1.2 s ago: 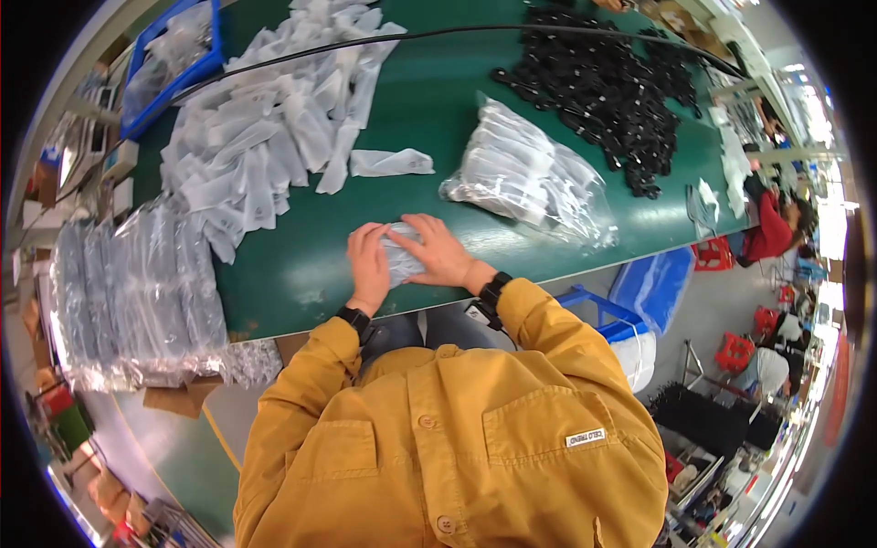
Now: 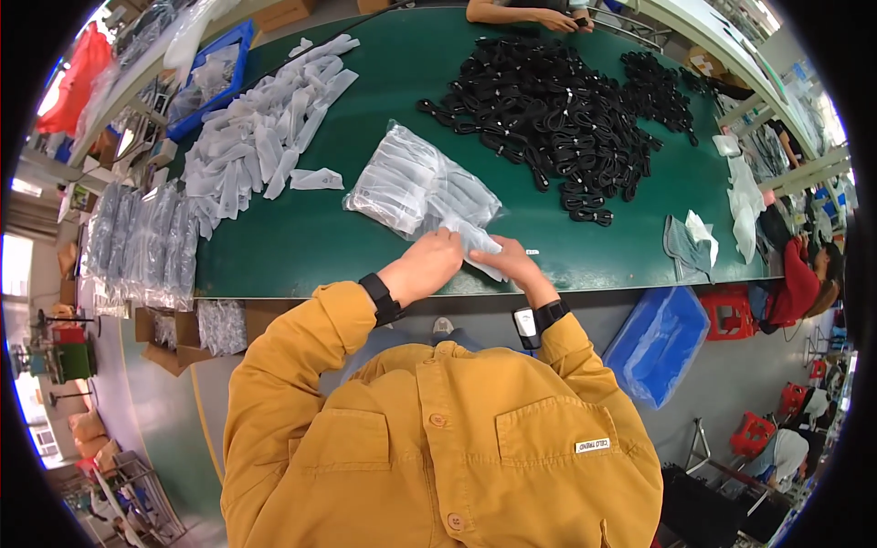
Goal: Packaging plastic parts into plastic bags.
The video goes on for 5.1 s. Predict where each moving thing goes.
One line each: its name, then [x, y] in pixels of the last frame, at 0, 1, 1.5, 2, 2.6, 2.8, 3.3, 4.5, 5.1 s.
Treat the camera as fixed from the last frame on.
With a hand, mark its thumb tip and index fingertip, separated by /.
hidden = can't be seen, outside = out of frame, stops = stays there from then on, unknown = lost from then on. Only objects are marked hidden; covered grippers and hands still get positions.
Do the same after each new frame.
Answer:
part in frosted sleeve: [317, 179] [317, 179] [317, 179] [333, 185] [280, 239] [276, 238] [282, 258] hidden hidden
part in frosted sleeve: [281, 174] [281, 174] [281, 174] [281, 174] [306, 175] [296, 181] [281, 229] [288, 226] hidden
part in frosted sleeve: hidden hidden hidden hidden hidden hidden hidden [294, 197] [296, 224]
left hand: [447, 262]/[445, 257] [445, 295]/[446, 290] [433, 280]/[436, 274] [322, 207]/[323, 188] [282, 264]/[280, 238] [281, 257]/[275, 237] [281, 265]/[279, 258] [286, 258]/[289, 240] [291, 262]/[289, 239]
right hand: [472, 255]/[475, 243] [440, 267]/[451, 248] [466, 248]/[477, 244] [351, 178]/[353, 174] [315, 147]/[320, 149] [295, 149]/[295, 150] [292, 226]/[296, 213] [314, 226]/[305, 212] [310, 221]/[311, 209]

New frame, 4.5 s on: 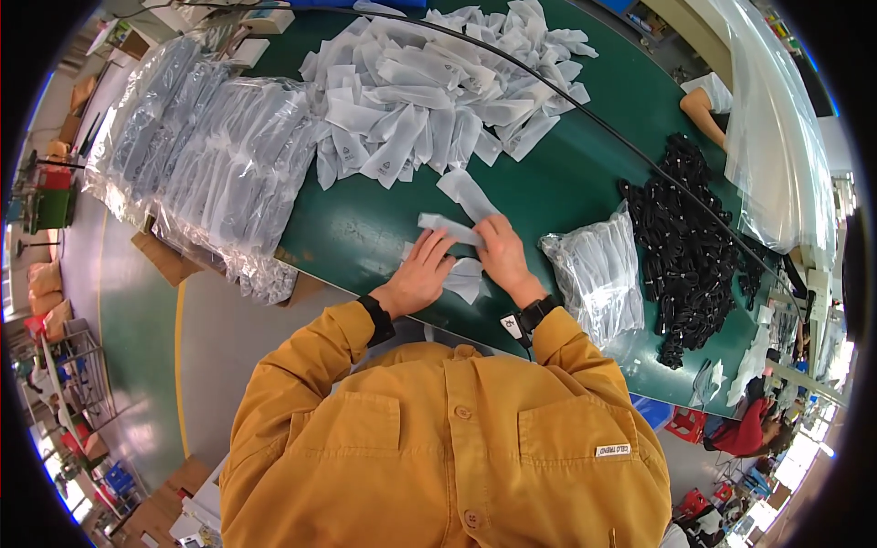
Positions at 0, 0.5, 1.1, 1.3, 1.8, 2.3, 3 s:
part in frosted sleeve: [467, 196] [450, 223] hidden hidden hidden hidden hidden
part in frosted sleeve: [532, 133] [532, 133] [528, 150] [526, 152] [466, 222] hidden hidden
stack of frosted sleeved parts: [456, 275] [457, 270] [458, 270] [461, 273] [461, 273] [446, 258] [447, 261]
left hand: [441, 273]/[453, 253] [438, 274]/[453, 253] [438, 287]/[460, 245] [441, 293]/[469, 248] [444, 285]/[470, 242] [426, 274]/[460, 237] [415, 267]/[451, 238]
right hand: [478, 244]/[479, 226] [471, 231]/[477, 218] [518, 160]/[530, 171] [513, 159]/[533, 163] [470, 239]/[482, 218] [444, 285]/[464, 239] [451, 288]/[464, 248]

